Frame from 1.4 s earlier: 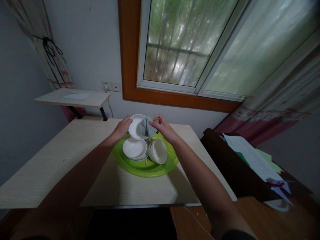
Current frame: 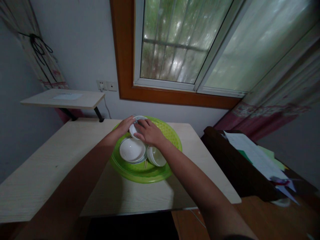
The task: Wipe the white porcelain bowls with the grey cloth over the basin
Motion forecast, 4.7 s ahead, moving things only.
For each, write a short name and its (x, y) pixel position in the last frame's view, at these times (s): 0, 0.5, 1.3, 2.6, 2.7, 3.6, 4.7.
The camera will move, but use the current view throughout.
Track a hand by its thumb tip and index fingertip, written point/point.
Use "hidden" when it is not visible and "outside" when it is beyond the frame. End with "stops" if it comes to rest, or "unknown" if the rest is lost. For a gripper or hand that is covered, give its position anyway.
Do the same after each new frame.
grey cloth: (138, 123) (142, 127) (136, 127) (139, 127) (140, 125) (135, 130) (138, 131)
left hand: (135, 120)/(137, 122) (134, 119)/(136, 121) (135, 120)/(138, 121) (133, 117)/(134, 115) stops
right hand: (135, 135)/(135, 124) (133, 134)/(142, 132) (130, 143)/(132, 126) (140, 134)/(139, 131) (140, 133)/(140, 128) (135, 134)/(135, 135) (141, 137)/(135, 133)

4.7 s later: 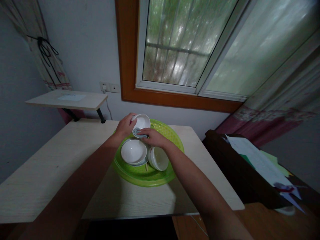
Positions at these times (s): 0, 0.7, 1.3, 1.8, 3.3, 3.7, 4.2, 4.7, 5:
white porcelain bowl: (141, 125) (141, 126) (144, 129) (144, 135) (141, 123) stops
grey cloth: (139, 133) (153, 118) (154, 122) (146, 121) (134, 130) (136, 128) (140, 126) (133, 128) (135, 129)
left hand: (136, 120)/(137, 116) (135, 118)/(136, 117) (139, 123)/(140, 121) (143, 125)/(143, 125) (134, 116)/(134, 119) stops
right hand: (142, 139)/(136, 135) (157, 120)/(156, 117) (153, 126)/(152, 125) (149, 124)/(147, 121) (134, 135)/(131, 128) (137, 135)/(139, 135) (137, 135)/(141, 131) (132, 141)/(131, 132) (134, 139)/(139, 135)

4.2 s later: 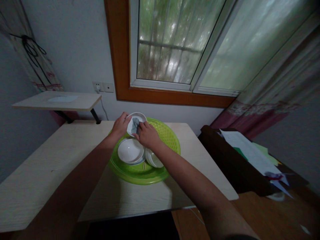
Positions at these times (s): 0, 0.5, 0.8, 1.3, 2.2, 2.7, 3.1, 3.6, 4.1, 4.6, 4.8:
grey cloth: (135, 125) (129, 127) (131, 129) (136, 125) (132, 128) (137, 128) (130, 128) (136, 123) (133, 125) (135, 125) (135, 123)
right hand: (133, 134)/(138, 129) (128, 140)/(127, 132) (131, 138)/(135, 134) (134, 139)/(138, 127) (132, 140)/(132, 127) (131, 139)/(138, 134) (128, 142)/(129, 130) (132, 132)/(140, 128) (136, 128)/(138, 126) (135, 138)/(134, 125) (138, 132)/(136, 125)

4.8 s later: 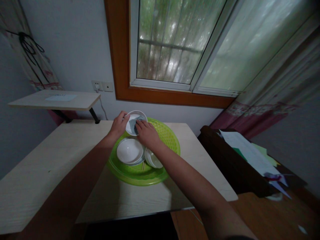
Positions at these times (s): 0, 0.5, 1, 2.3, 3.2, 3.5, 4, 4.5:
grey cloth: (135, 123) (133, 125) (131, 125) (136, 126) (130, 129) (136, 127) (132, 130) (133, 127)
right hand: (138, 132)/(136, 125) (131, 140)/(126, 128) (132, 140)/(129, 130) (138, 133)/(137, 132) (132, 133)/(129, 132) (134, 135)/(136, 131) (132, 133)/(130, 126) (136, 134)/(132, 132)

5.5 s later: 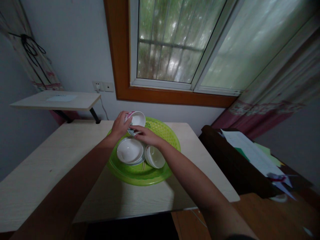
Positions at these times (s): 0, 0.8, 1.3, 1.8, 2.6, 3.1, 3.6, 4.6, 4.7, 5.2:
grey cloth: (132, 131) (135, 123) (135, 124) (130, 126) (131, 125) (138, 119) (136, 120) (138, 122) (138, 125) (130, 129)
right hand: (135, 138)/(128, 127) (141, 130)/(138, 129) (141, 132)/(137, 131) (131, 139)/(127, 131) (134, 137)/(128, 131) (142, 129)/(137, 125) (140, 129)/(137, 127) (133, 139)/(136, 129) (132, 139)/(137, 132) (131, 133)/(127, 130)

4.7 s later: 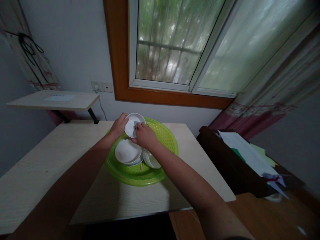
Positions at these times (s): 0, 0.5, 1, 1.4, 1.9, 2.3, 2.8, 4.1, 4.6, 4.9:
grey cloth: (136, 125) (128, 130) (137, 122) (131, 127) (131, 131) (136, 124) (128, 128) (129, 129) (135, 127) (134, 130)
left hand: (128, 118)/(130, 119) (128, 118)/(129, 116) (127, 118)/(128, 115) (126, 117)/(126, 114) (126, 117)/(127, 114) (129, 119)/(129, 116) (128, 118)/(129, 117) (130, 120)/(130, 121) (132, 122)/(134, 122) (128, 118)/(130, 117)
right hand: (130, 140)/(135, 132) (129, 133)/(125, 130) (138, 130)/(136, 128) (133, 139)/(130, 131) (130, 139)/(126, 132) (138, 133)/(137, 131) (132, 138)/(127, 131) (130, 138)/(126, 136) (137, 132)/(134, 129) (132, 134)/(135, 134)

